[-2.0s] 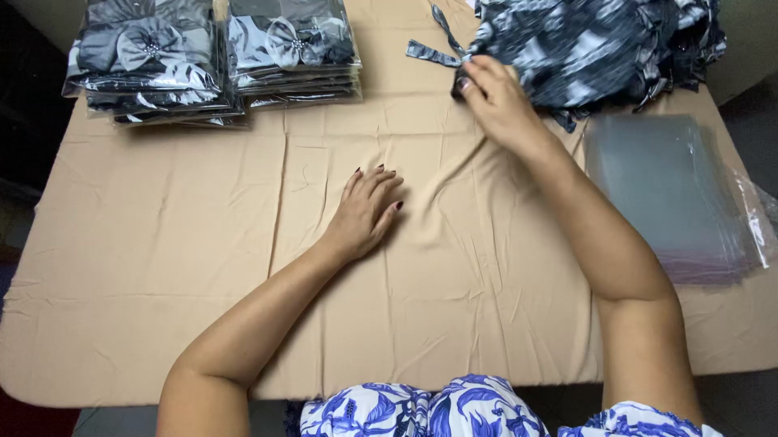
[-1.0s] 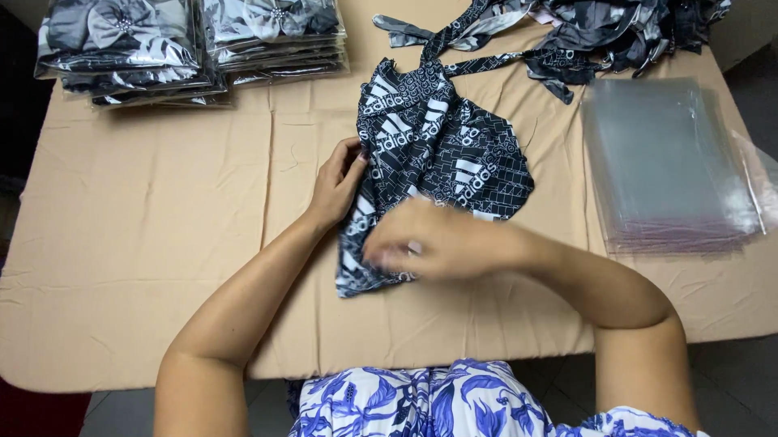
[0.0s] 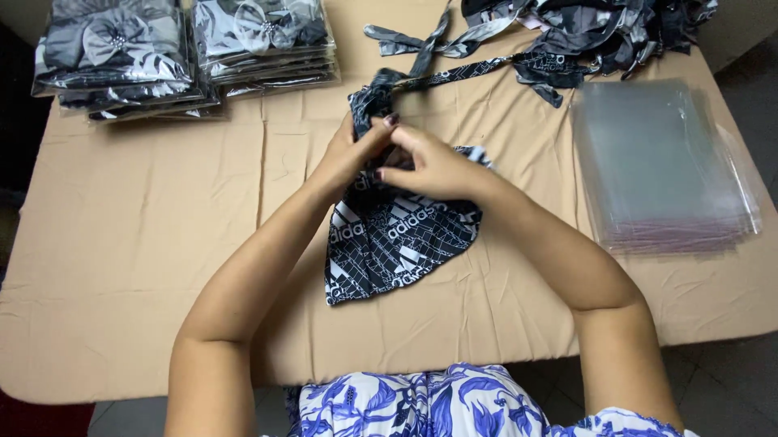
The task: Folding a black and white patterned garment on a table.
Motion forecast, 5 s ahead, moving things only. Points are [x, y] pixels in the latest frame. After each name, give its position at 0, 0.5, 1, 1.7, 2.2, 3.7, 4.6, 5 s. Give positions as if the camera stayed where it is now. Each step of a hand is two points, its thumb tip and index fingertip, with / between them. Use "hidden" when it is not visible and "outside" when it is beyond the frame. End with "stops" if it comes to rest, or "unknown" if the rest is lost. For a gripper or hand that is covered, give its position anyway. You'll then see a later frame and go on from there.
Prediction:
black and white adidas-print garment: [399, 212] [400, 193] [406, 204] [380, 216] [395, 212] stops
left hand: [390, 118]/[378, 112] [438, 95]/[441, 95] [383, 92]/[406, 102] [338, 153]/[336, 135] [352, 195]/[359, 178] [393, 144]/[403, 127] [395, 124]/[403, 122] [385, 124]/[392, 118]
right hand: [377, 174]/[369, 149] [433, 139]/[432, 111] [530, 118]/[503, 128] [442, 179]/[448, 166] [496, 116]/[481, 105] [432, 84]/[435, 49] [396, 135]/[396, 123] [403, 121]/[398, 114]

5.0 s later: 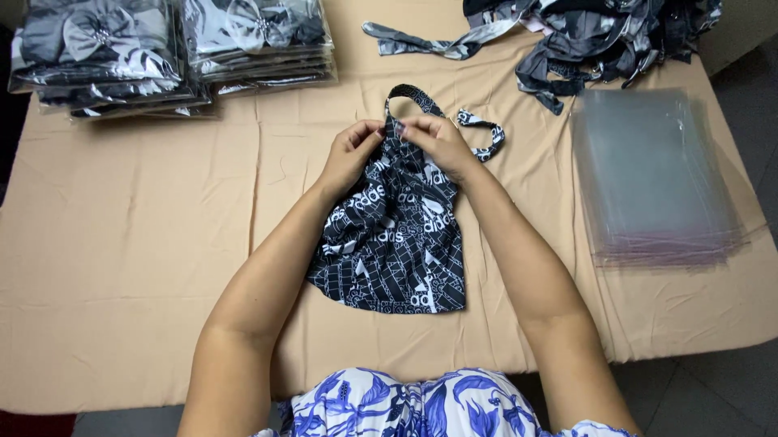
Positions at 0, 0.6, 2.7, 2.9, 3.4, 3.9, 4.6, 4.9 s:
left hand: [384, 134]/[391, 129] [404, 163]/[405, 162] [404, 175]/[407, 176] [404, 168]/[408, 170] [389, 148]/[400, 147] [409, 143]/[407, 135] [416, 90]/[416, 86] [418, 87]/[414, 79]
right hand: [402, 132]/[397, 124] [421, 106]/[421, 87] [530, 25]/[543, 26] [440, 139]/[426, 119] [446, 169]/[434, 144] [438, 253]/[424, 236] [448, 241]/[426, 225] [435, 175]/[435, 147]

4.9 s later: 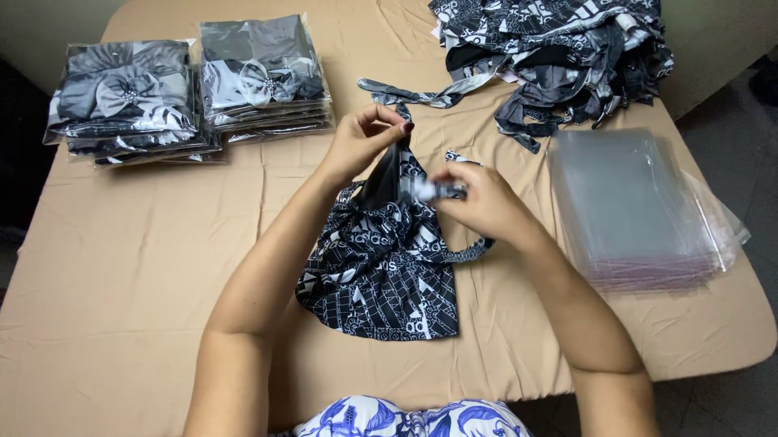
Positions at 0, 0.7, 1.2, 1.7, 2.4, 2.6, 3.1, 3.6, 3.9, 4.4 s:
left hand: [410, 129]/[406, 121] [377, 144]/[363, 122] [376, 148]/[373, 133] [383, 150]/[378, 136] [388, 153]/[382, 138] [388, 153]/[382, 137] [392, 156]/[387, 140] stops
right hand: [428, 204]/[426, 179] [431, 136]/[417, 142] [426, 150]/[396, 158] [427, 153]/[416, 143] [408, 160]/[398, 166] [406, 168]/[404, 161] [408, 168]/[403, 169] [407, 169]/[404, 160] [403, 167]/[400, 168] [401, 163]/[399, 168]

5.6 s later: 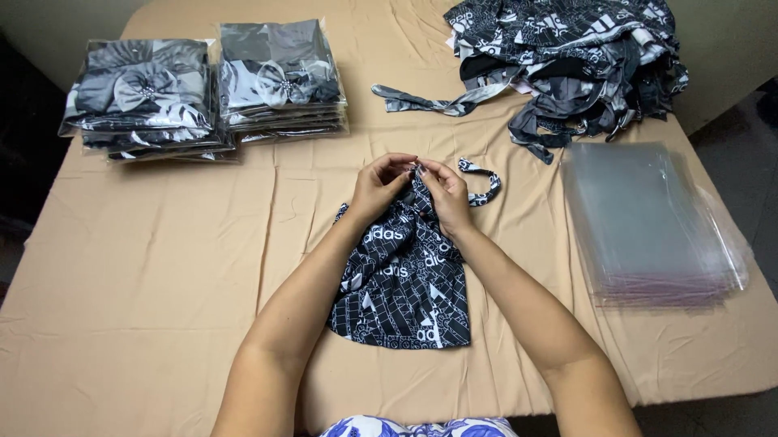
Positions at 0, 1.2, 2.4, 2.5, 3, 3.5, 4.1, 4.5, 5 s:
left hand: [413, 176]/[415, 156] [406, 178]/[415, 157] [415, 184]/[421, 166] [415, 183]/[420, 167] [415, 187]/[421, 176] [424, 184]/[423, 172] [399, 160]/[394, 153] [418, 182]/[416, 170] [418, 185]/[423, 170]
right hand: [422, 170]/[421, 157] [415, 180]/[417, 166] [428, 173]/[426, 166] [427, 172]/[426, 166] [438, 163]/[438, 156] [439, 162]/[440, 147] [413, 181]/[414, 171] [427, 168]/[429, 161] [442, 158]/[444, 154]

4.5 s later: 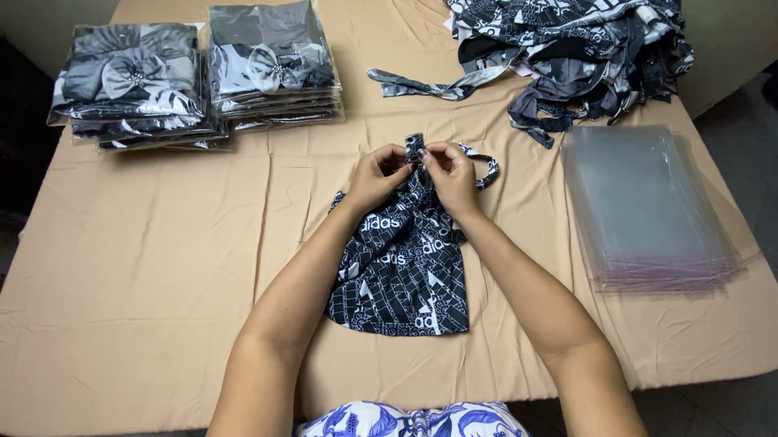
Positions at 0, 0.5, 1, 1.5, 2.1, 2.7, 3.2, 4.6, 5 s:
right hand: [423, 155]/[425, 148] [438, 144]/[439, 141] [436, 145]/[439, 138] [424, 153]/[434, 136] [414, 163]/[418, 150] [415, 163]/[416, 147] [417, 159]/[415, 155] [414, 162]/[415, 170] [412, 164]/[416, 171]

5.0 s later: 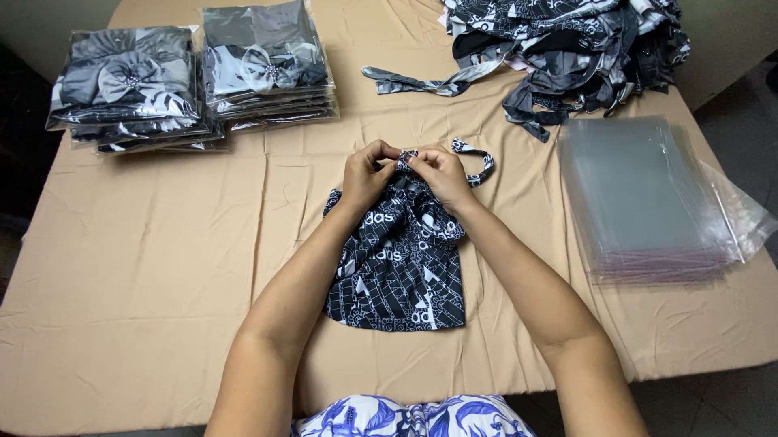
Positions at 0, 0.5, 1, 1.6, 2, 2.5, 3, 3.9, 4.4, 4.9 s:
left hand: [403, 165]/[402, 157] [404, 170]/[407, 160] [410, 176]/[411, 166] [413, 181]/[411, 170] [411, 178]/[410, 167] [411, 179]/[409, 167] [412, 178]/[409, 166] [397, 151]/[387, 141] [397, 151]/[381, 124] [378, 136]/[387, 123]
right hand: [408, 160]/[412, 167] [408, 164]/[410, 151] [416, 168]/[415, 161] [422, 159]/[419, 155] [419, 157]/[417, 153] [421, 157]/[420, 147] [426, 148]/[427, 135] [408, 167]/[411, 151] [404, 179]/[404, 157] [437, 140]/[444, 126]

